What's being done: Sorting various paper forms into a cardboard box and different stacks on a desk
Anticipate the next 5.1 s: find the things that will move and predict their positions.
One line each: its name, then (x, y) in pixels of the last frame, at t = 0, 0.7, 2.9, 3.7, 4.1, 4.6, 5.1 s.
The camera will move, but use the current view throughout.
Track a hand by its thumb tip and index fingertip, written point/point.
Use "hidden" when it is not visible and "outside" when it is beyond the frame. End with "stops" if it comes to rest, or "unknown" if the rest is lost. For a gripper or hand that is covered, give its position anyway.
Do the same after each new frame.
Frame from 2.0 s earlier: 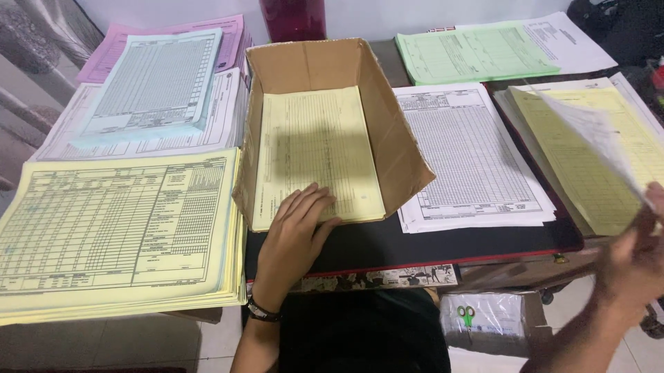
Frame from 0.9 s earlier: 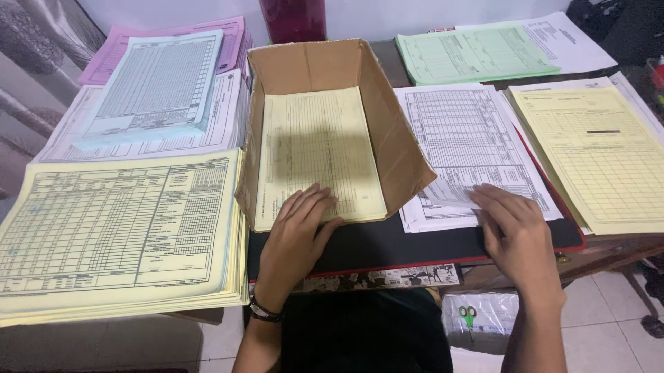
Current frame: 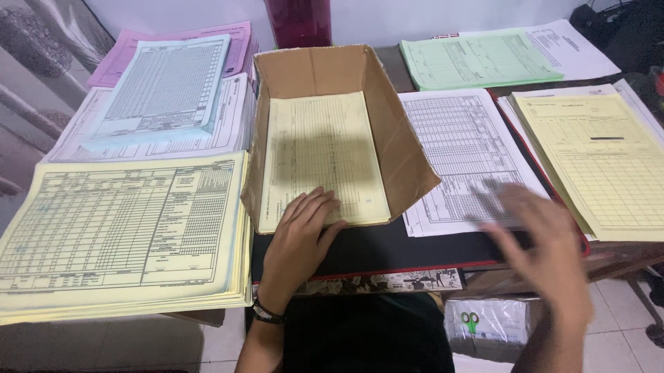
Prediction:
yellow form with black bar: (602, 162) (600, 160) hidden (329, 157) (320, 157) stops
left hand: (344, 223)/(338, 205) (344, 224)/(339, 205) (348, 226)/(338, 203) (309, 268)/(313, 261) (335, 262)/(336, 231) (334, 255)/(335, 223) (334, 257)/(337, 224)
right hand: (487, 232)/(496, 197) (606, 235)/(603, 213) unknown

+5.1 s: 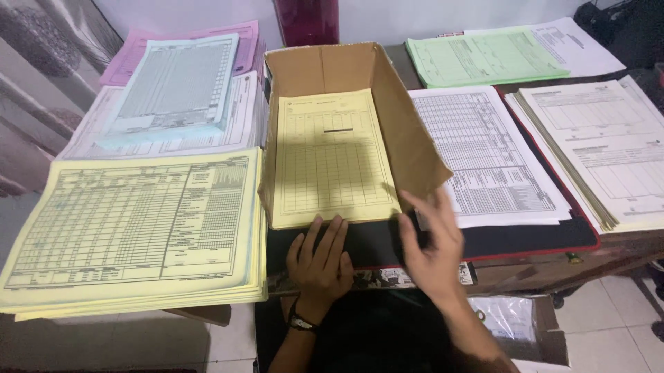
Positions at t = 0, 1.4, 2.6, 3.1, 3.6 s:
white form with two tables: (606, 148) (606, 148) (614, 150) (614, 152) (587, 147)
left hand: (346, 254)/(348, 222) (380, 218)/(369, 199) stops
right hand: (409, 217)/(406, 198) (624, 225)/(623, 224) (651, 227)/(662, 227) (639, 231)/(649, 222) (612, 237)/(596, 191)

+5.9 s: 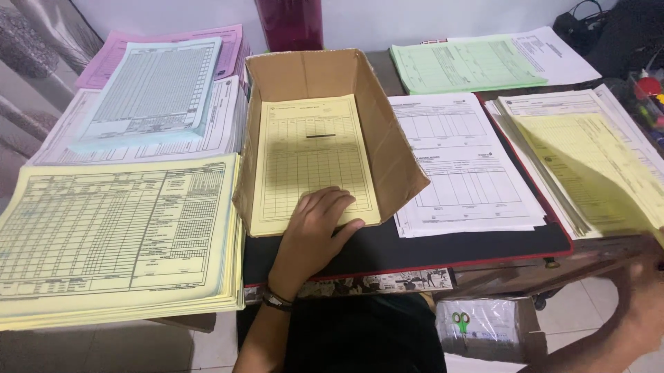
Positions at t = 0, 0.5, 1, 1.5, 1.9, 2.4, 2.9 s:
yellow form with narrow lines: (597, 171) (572, 160) (332, 132) (315, 159) (317, 162) (317, 160) (315, 155)
left hand: (362, 222)/(352, 203) (362, 221)/(352, 204) (325, 283)/(322, 271) (335, 248)/(339, 231) (372, 226)/(360, 195) (370, 226)/(359, 197) (365, 241)/(364, 221)
right hand: (656, 238)/(656, 255) (607, 230)/(603, 187) (359, 214)/(324, 190) (361, 229)/(344, 219) (395, 199)/(409, 168) (371, 210)/(373, 185) (401, 221)/(399, 213)

